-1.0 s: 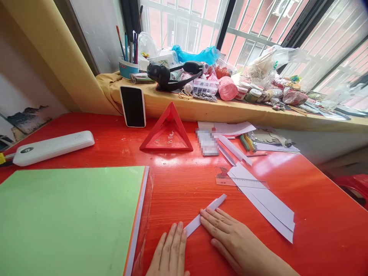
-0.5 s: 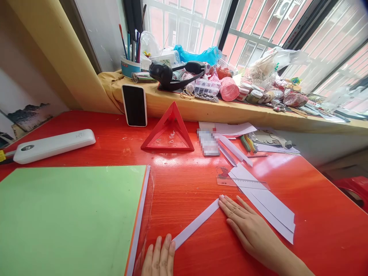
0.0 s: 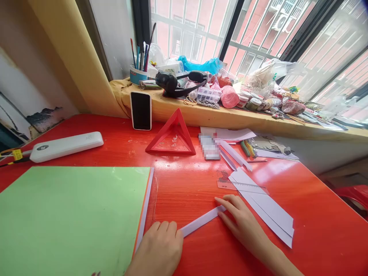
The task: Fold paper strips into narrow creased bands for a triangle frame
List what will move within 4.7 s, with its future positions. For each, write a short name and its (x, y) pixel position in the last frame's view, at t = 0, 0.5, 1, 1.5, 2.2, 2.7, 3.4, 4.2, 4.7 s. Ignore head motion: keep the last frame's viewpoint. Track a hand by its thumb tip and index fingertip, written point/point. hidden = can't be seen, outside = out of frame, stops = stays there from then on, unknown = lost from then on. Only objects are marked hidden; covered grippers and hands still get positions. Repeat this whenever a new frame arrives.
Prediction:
narrow folded white paper strip: (198, 222) (197, 224) (182, 239) (187, 235) (188, 237) (190, 237) (192, 244) (193, 250) (195, 250)
clear plastic ruler: (243, 187) (243, 187) (237, 185) (227, 201) (219, 194) (217, 198) (224, 220) (233, 248) (239, 273)
left hand: (164, 245)/(174, 249) (166, 222)/(176, 233) (179, 240)/(184, 225) (187, 243)/(190, 214) (188, 242)/(191, 215) (189, 243)/(188, 204) (189, 244)/(188, 198) (190, 272)/(189, 199) (187, 264)/(190, 200)
right hand: (222, 210)/(215, 201) (232, 201)/(229, 201) (234, 187)/(231, 188) (200, 200)/(195, 192) (194, 186)/(191, 181) (199, 197)/(191, 198) (205, 217)/(191, 216) (213, 248)/(195, 241) outside

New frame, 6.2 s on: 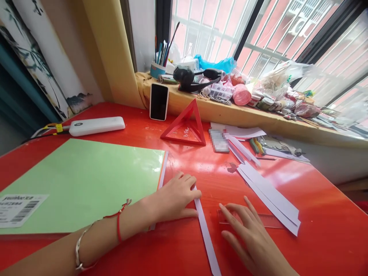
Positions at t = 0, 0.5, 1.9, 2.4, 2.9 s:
narrow folded white paper strip: (205, 232) (210, 194) (245, 149) stops
wide white paper strip: (269, 192) (269, 192) (269, 196) (268, 196) (267, 178)
wide white paper strip: (266, 202) (266, 202) (266, 202) (267, 204) (268, 184)
left hand: (196, 215)/(195, 200) (195, 186)/(194, 191) (186, 183)/(194, 186) (186, 184)/(195, 186) (185, 185)/(198, 182)
right hand: (226, 228)/(217, 207) (229, 198)/(211, 181) (259, 192)/(258, 176) (264, 191)/(257, 173) (273, 174)/(265, 162)

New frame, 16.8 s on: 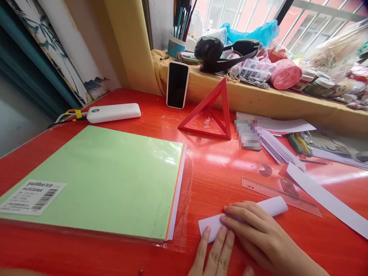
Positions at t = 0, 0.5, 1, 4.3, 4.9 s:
wide white paper strip: (243, 218) (243, 218) (243, 218) (235, 216) (236, 213)
right hand: (239, 233)/(220, 221) (239, 232)/(221, 220) (238, 231)/(220, 220) (270, 235)/(249, 217) (267, 237)/(248, 216)

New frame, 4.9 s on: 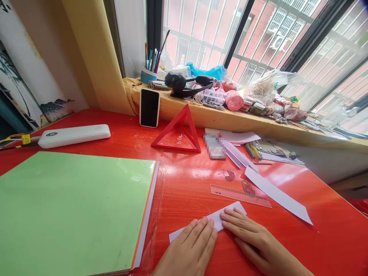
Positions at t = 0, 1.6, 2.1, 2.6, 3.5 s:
clear plastic ruler: (241, 195) (241, 195) (241, 191) (243, 190) (246, 244)
wide white paper strip: (208, 223) (207, 225) (207, 232) (207, 243) (205, 242)
right hand: (236, 240)/(219, 224) (249, 228)/(234, 214) (230, 192)/(225, 185) (228, 182)/(219, 175) (234, 247)/(221, 226)

